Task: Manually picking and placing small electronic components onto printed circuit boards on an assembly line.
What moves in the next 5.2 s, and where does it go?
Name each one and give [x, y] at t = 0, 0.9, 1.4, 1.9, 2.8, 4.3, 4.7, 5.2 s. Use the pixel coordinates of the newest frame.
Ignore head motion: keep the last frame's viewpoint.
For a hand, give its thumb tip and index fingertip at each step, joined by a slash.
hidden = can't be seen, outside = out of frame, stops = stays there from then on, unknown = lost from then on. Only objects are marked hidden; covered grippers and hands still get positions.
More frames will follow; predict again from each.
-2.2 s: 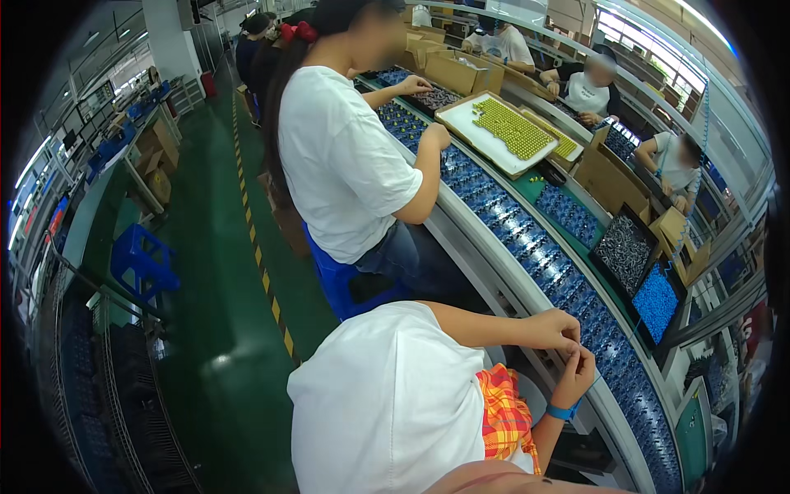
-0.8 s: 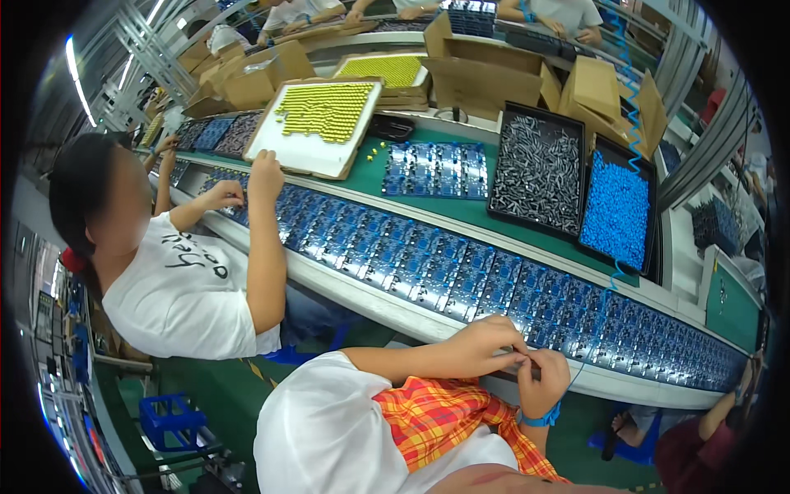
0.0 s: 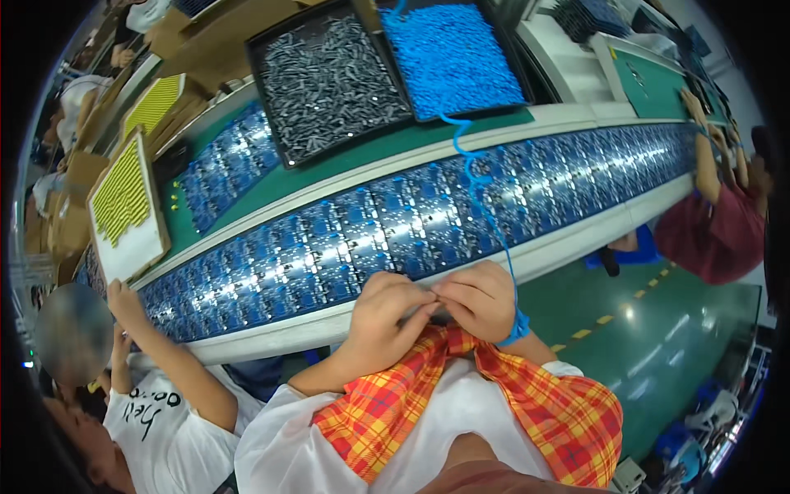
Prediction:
small black capacitor: [436, 300] [437, 293] [545, 193] [535, 165] hidden hidden hidden hidden
handful of black capacitors: [405, 321] [405, 316] [414, 315] [415, 314] hidden [481, 179] [502, 192] [506, 189]
left hand: [429, 305]/[430, 296] [425, 304]/[431, 296] [434, 304]/[438, 295] [434, 303]/[437, 296] [462, 296]/[462, 289] [502, 192]/[509, 180] [502, 194]/[519, 188] [505, 191]/[523, 186]
right hand: [443, 293]/[439, 287] [444, 292]/[443, 289] [553, 193]/[548, 182] [541, 165]/[540, 159] [553, 164]/[551, 159] [480, 77]/[484, 63] [475, 71]/[477, 65] [501, 63]/[503, 63]

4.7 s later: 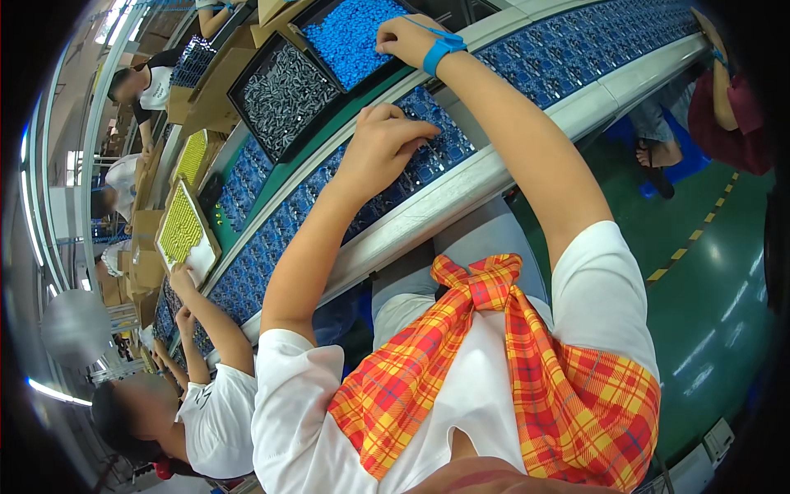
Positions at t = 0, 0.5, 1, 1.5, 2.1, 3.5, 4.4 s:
handful of black capacitors: hidden hidden hidden [298, 90] [391, 140] [411, 149] [438, 159]
left hand: [420, 143]/[433, 131] [426, 139]/[440, 127] [313, 83]/[310, 64] [301, 85]/[304, 78] [413, 141]/[420, 132] [423, 147]/[429, 143] [434, 163]/[439, 156]
right hand: [377, 50]/[380, 43] [381, 33]/[387, 31] [429, 78]/[422, 73] [469, 122]/[463, 121] [468, 120]/[462, 118] [379, 46]/[385, 42] [376, 28]/[384, 27]

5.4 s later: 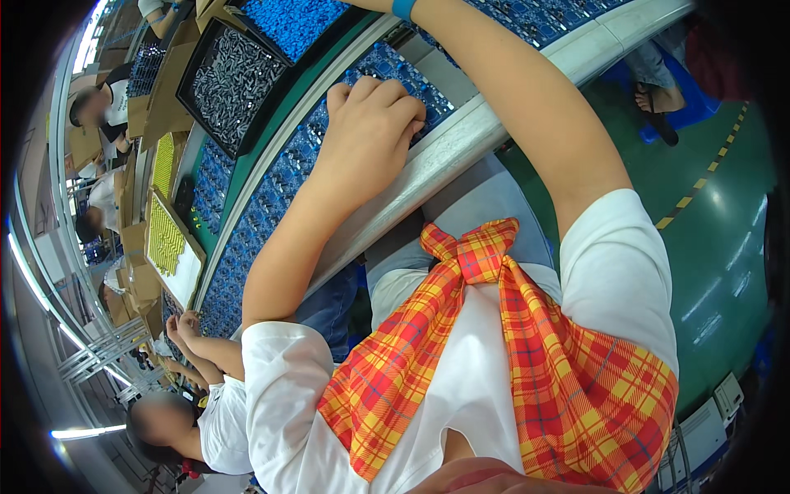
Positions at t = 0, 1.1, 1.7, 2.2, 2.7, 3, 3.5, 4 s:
handful of black capacitors: hidden hidden [254, 70] [317, 59] [346, 66] [354, 65] stops
left hand: [414, 123]/[416, 119] [307, 58]/[303, 45] [254, 64]/[255, 58] [329, 49]/[332, 38] [373, 60]/[378, 48] [380, 59]/[384, 46] [383, 59]/[387, 48] [385, 63]/[392, 51]
right hand: outside outside [417, 14]/[417, 11] [418, 14]/[417, 12] [414, 15]/[411, 14] stops

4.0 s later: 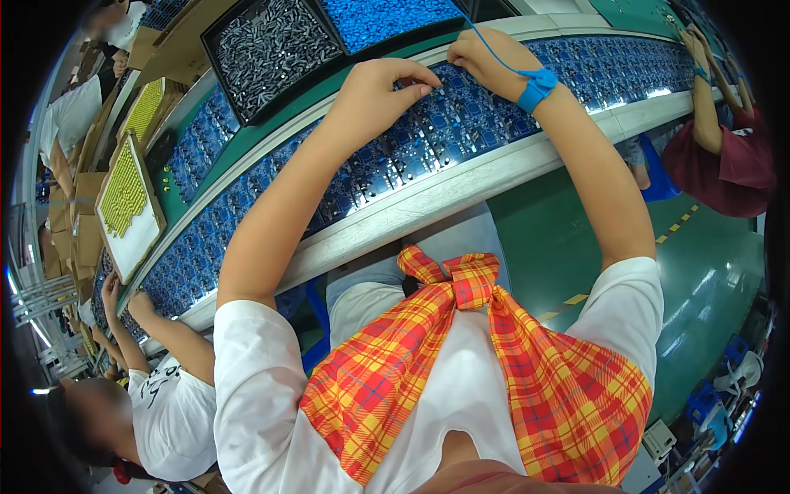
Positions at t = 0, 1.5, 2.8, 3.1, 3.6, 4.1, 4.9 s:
handful of black capacitors: [402, 84] [446, 88] [410, 82] [395, 143] hidden hidden hidden
left hand: [428, 90]/[436, 81] [435, 83]/[454, 85] [420, 88]/[430, 83] [403, 146]/[402, 143] [403, 146]/[401, 142] [405, 139]/[405, 137] [325, 76]/[322, 67]
right hand: [456, 59]/[455, 56] [405, 1]/[404, 0] [401, 4]/[401, 2] [403, 2]/[403, 1] [402, 2]/[402, 2] [402, 2]/[403, 2] [449, 35]/[443, 34]

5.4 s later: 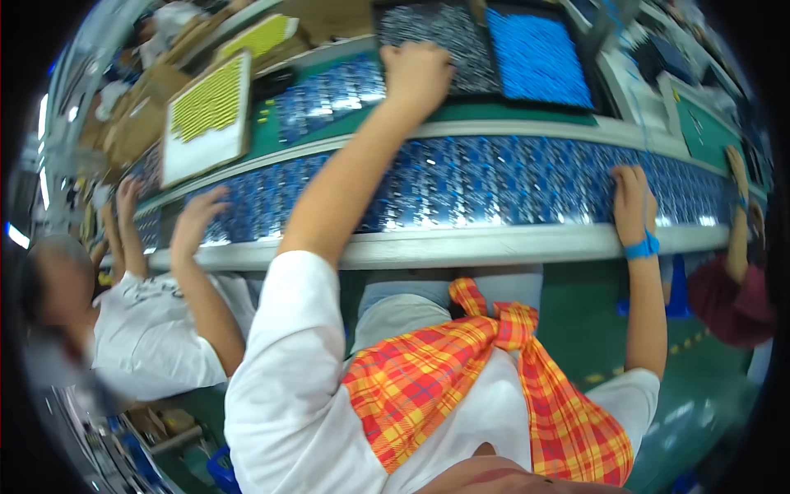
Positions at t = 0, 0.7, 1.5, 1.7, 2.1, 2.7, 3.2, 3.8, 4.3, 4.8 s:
small black capacitor: hidden hidden hidden hidden [549, 189] [520, 173] [519, 171] [520, 171] hidden hidden
handful of black capacitors: hidden hidden [509, 71] [546, 104] [523, 138] [476, 156] [473, 162] [473, 164] [489, 179] [507, 199]
left hand: [449, 68]/[444, 65] [503, 55]/[497, 53] [511, 67]/[513, 65] [543, 102]/[550, 100] [530, 147]/[536, 144] [495, 166]/[501, 158] [493, 171]/[498, 163] [493, 174]/[500, 166] [501, 187]/[508, 182] [504, 193]/[508, 198]
right hand: [622, 178]/[617, 172] [622, 174]/[614, 171] [598, 190]/[588, 185] [596, 188]/[586, 182] [567, 186]/[562, 182] [533, 172]/[528, 168] [531, 167]/[529, 163] [530, 170]/[528, 163] [580, 81]/[589, 82] [612, 71]/[603, 77]

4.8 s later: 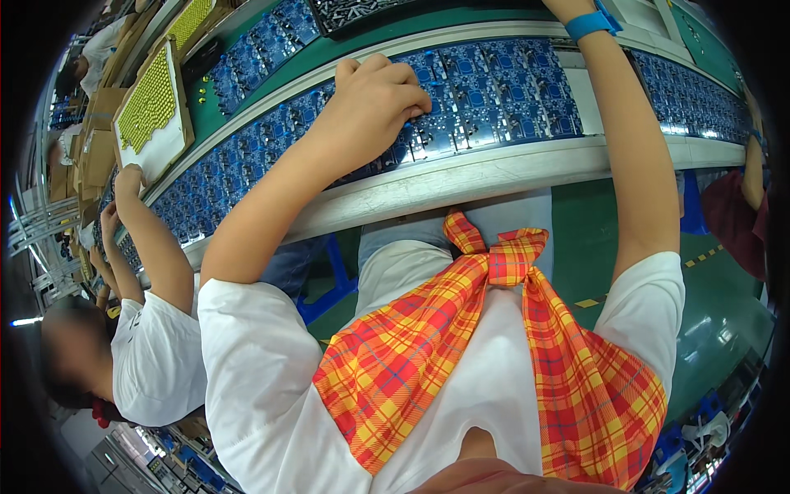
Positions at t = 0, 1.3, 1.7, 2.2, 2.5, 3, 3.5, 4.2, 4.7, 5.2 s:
handful of black capacitors: [420, 111] hidden hidden hidden [434, 77] [421, 71] hidden hidden hidden hidden
small black capacitor: hidden hidden hidden hidden hidden hidden hidden hidden [410, 104] [417, 119]
left hand: [414, 106]/[422, 110] [429, 74]/[428, 74] [430, 72]/[425, 69] [430, 78]/[426, 76] [428, 78]/[428, 76] [427, 74]/[427, 75] [384, 13]/[376, 5] [376, 23]/[376, 21] [393, 104]/[405, 100] [403, 121]/[413, 112]
right hand: outside outside outside outside outside outside [488, 27]/[480, 28] [467, 110]/[455, 105] [456, 107]/[447, 102] [453, 112]/[445, 108]

